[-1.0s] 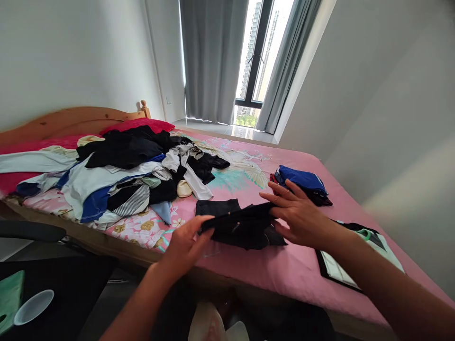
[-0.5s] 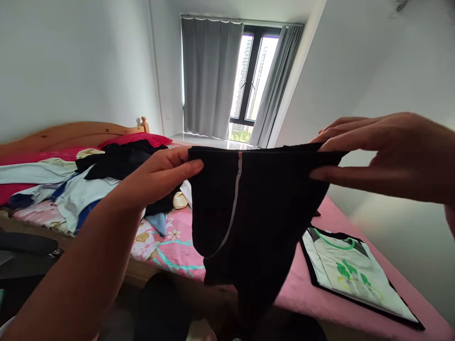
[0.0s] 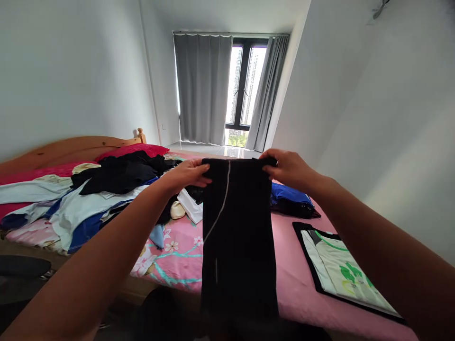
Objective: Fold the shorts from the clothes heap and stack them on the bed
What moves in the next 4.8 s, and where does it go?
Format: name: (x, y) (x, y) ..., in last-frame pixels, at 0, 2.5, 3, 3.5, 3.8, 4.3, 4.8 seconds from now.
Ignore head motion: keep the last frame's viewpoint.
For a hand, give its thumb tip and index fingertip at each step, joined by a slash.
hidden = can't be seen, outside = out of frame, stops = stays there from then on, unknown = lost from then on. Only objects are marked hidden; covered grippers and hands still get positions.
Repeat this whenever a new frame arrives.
black shorts with grey stripe: (239, 242) (284, 316) (254, 242) (243, 268) stops
left hand: (216, 167)/(214, 168) (203, 270)/(196, 257) (182, 230)/(178, 222) (190, 251)/(188, 248) (225, 226)/(225, 224) (222, 237)/(223, 235) (236, 229)/(226, 233)

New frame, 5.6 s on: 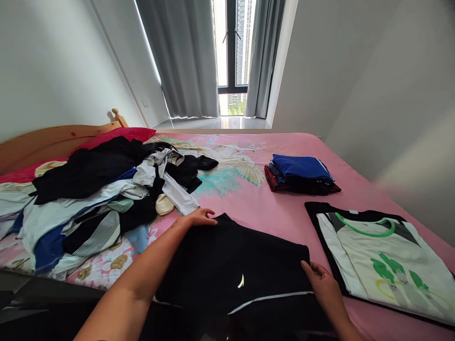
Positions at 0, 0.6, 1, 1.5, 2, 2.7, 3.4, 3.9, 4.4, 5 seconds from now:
black shorts with grey stripe: (240, 273) (238, 272) (241, 273) (239, 278) (239, 279) (280, 316) (241, 291) (241, 290) (259, 272) (263, 271)
left hand: (214, 224)/(215, 214) (217, 277)/(220, 257) (177, 305)/(188, 284) (171, 306)/(183, 290) (173, 308)/(182, 290) (136, 288)/(140, 276) (179, 250)/(179, 241) (180, 247)/(179, 240) (206, 215)/(207, 208) (269, 263)/(263, 239)
right hand: (302, 261)/(306, 266) (304, 263)/(307, 268) (319, 278)/(312, 269) (340, 327)/(319, 300) (328, 327)/(313, 302) (394, 272)/(385, 257) (294, 253)/(297, 250) (293, 255)/(297, 252) (317, 254)/(318, 252) (314, 257)/(312, 249)

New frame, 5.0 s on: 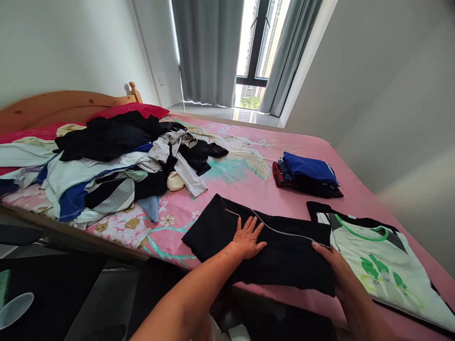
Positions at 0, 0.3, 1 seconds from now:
black shorts with grey stripe: (262, 248) (225, 239) (217, 238)
left hand: (267, 244)/(264, 224) (238, 264)/(242, 248) (203, 247)/(212, 245)
right hand: (311, 242)/(309, 237) (246, 215)/(254, 209) (253, 246)/(258, 242)

